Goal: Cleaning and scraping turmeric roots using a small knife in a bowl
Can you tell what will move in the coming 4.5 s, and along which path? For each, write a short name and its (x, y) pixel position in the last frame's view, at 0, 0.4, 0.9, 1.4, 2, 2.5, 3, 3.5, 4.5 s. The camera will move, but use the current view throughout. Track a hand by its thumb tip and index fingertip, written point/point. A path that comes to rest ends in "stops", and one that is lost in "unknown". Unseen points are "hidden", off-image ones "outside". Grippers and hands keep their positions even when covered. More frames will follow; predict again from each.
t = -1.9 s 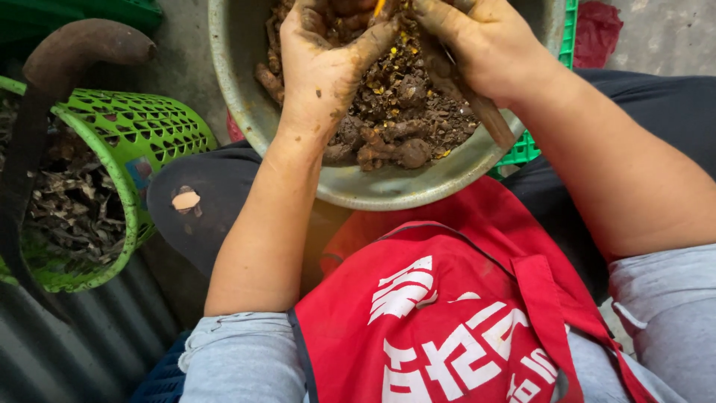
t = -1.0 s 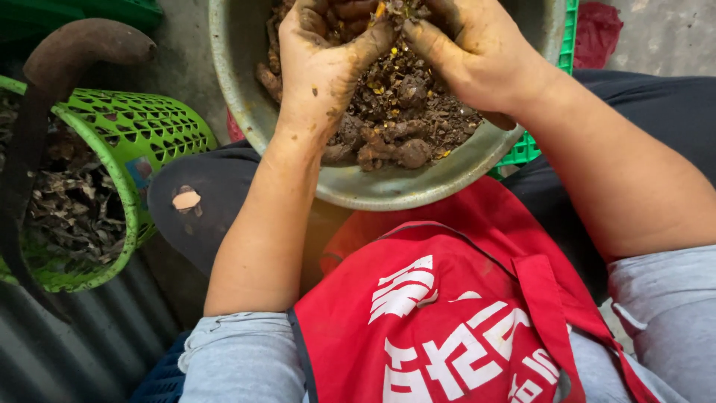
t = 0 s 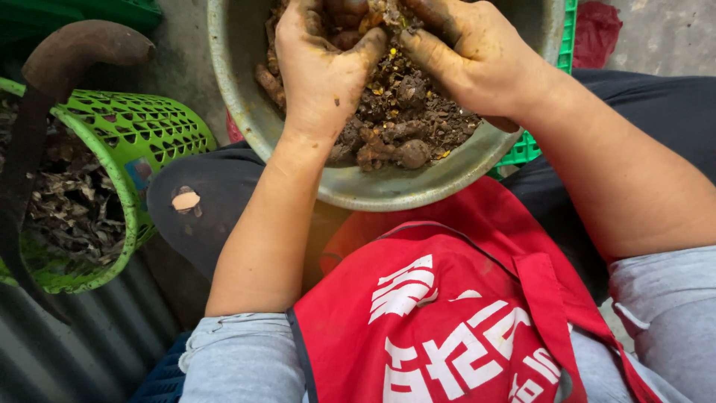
small wooden-handled knife: (498, 121) (495, 123) (491, 127) (478, 106) (486, 102) (511, 96) hidden hidden (546, 53)
knobby turmeric root: (378, 13) (369, 17) (368, 19) (374, 14) (377, 12) (372, 7) (376, 22) (379, 36) (389, 45)
left hand: (380, 31)/(358, 11) (386, 30)/(347, 4) (378, 33)/(348, 16) (379, 28)/(345, 12) (372, 26)/outside (390, 13)/outside (380, 4)/(369, 2) (376, 12)/(375, 7) (380, 11)/(384, 19)
right hand: (402, 36)/(386, 21) (404, 28)/(395, 29) (404, 33)/(385, 15) (412, 23)/(386, 12) (414, 23)/(406, 26) outside/(467, 57) (411, 23)/(395, 26) (400, 44)/(414, 10) (388, 76)/(428, 39)

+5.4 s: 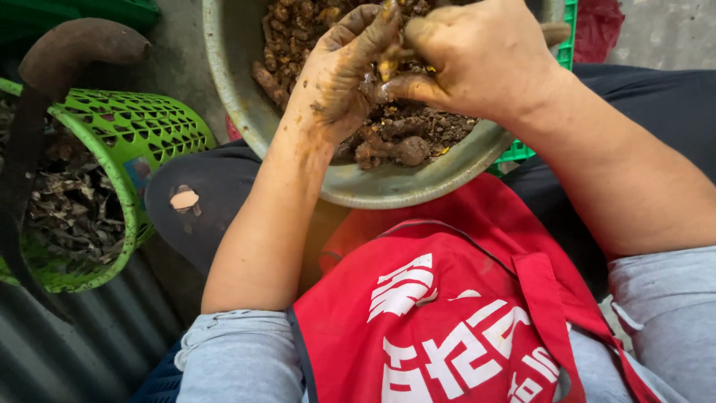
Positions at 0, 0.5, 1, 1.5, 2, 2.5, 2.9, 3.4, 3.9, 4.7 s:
small wooden-handled knife: (546, 35) (546, 32) (555, 32) (556, 46) (553, 30) (552, 34) (556, 35) (552, 31) (556, 38) (550, 36)
knobby turmeric root: (389, 56) (387, 48) (396, 48) (399, 50) (398, 55) (396, 48) (399, 40) (398, 41) (401, 48) (394, 39)
left hand: (389, 19)/(390, 17) (382, 11)/(384, 10) (389, 17)/(400, 5) (392, 16)/(398, 12) (396, 15)/(397, 29) (393, 12)/(398, 25) (389, 12)/(394, 10) stops
right hand: (384, 90)/(432, 50) (390, 84)/(427, 47) (385, 85)/(434, 31) (387, 89)/(434, 44) (390, 101)/(437, 43) (385, 97)/(432, 49) (391, 82)/(428, 32) (384, 93)/(431, 37) (383, 94)/(430, 28) (384, 85)/(422, 38)

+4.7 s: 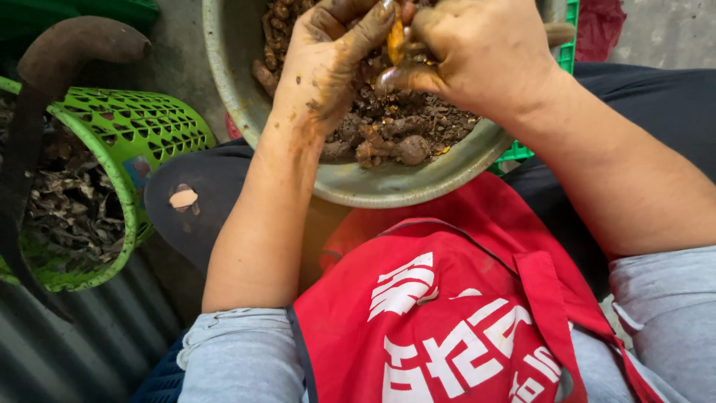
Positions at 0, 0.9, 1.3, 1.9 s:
small wooden-handled knife: (553, 34) (521, 74) (486, 78) (446, 33)
right hand: (385, 83)/(423, 35) (398, 130)/(439, 101) (406, 112)/(437, 74) (466, 54)/(449, 25)

